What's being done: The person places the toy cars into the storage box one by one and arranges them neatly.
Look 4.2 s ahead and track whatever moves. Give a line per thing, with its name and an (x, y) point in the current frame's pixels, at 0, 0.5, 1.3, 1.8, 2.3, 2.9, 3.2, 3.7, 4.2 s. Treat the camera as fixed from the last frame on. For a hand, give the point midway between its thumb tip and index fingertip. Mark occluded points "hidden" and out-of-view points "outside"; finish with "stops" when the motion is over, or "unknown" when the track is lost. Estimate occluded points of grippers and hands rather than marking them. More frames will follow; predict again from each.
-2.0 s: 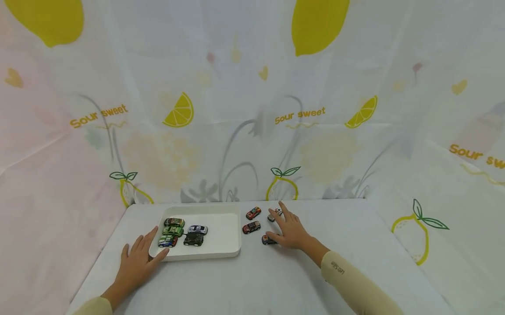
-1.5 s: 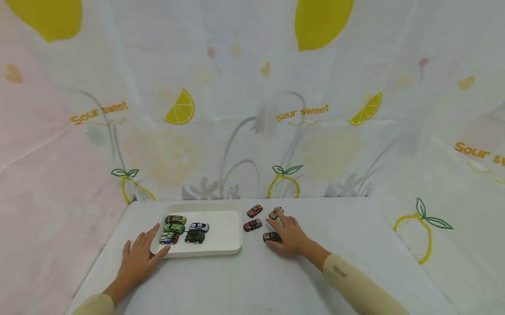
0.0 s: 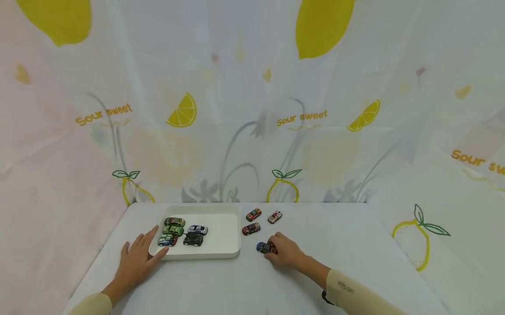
dark blue toy car: (266, 248) (265, 234) (220, 212) (206, 214) (203, 217) stops
right hand: (262, 251) (259, 238) (214, 213) (202, 215) (200, 218) (199, 219) (200, 219) (199, 219) (211, 205)

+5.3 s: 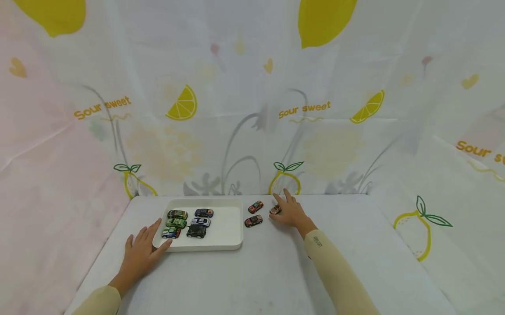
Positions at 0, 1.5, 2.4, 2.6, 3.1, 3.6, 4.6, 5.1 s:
white and red toy car: (275, 210) (278, 210) (263, 204) (252, 205) (230, 217) (221, 230) stops
right hand: (268, 205) (271, 212) (257, 205) (247, 207) (224, 221) (217, 231) (219, 220) (245, 207)

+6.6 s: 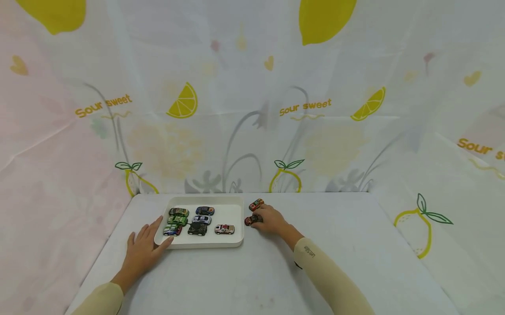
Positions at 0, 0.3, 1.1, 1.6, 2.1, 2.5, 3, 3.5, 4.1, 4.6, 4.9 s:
black and red toy car: (253, 220) (254, 219) (252, 205) (231, 208) (224, 213) (225, 216) stops
right hand: (248, 221) (248, 223) (245, 208) (225, 211) (218, 216) (220, 218) (220, 219) (228, 198) (261, 194) (270, 195) (257, 199)

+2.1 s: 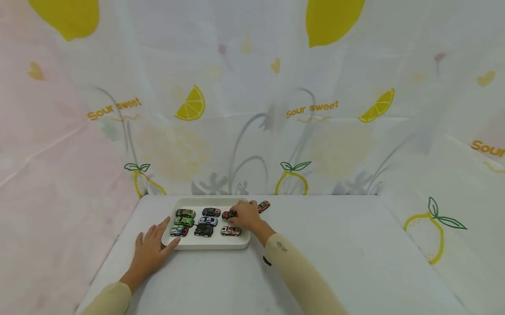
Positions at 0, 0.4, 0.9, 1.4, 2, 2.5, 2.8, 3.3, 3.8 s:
orange toy car: (263, 207) (263, 207) (263, 207) (263, 207) (263, 207) (263, 207) (263, 207) (261, 205) (257, 197)
right hand: (224, 217) (226, 219) (226, 221) (234, 199) (268, 196) (276, 197) (264, 200) (255, 210) (252, 200)

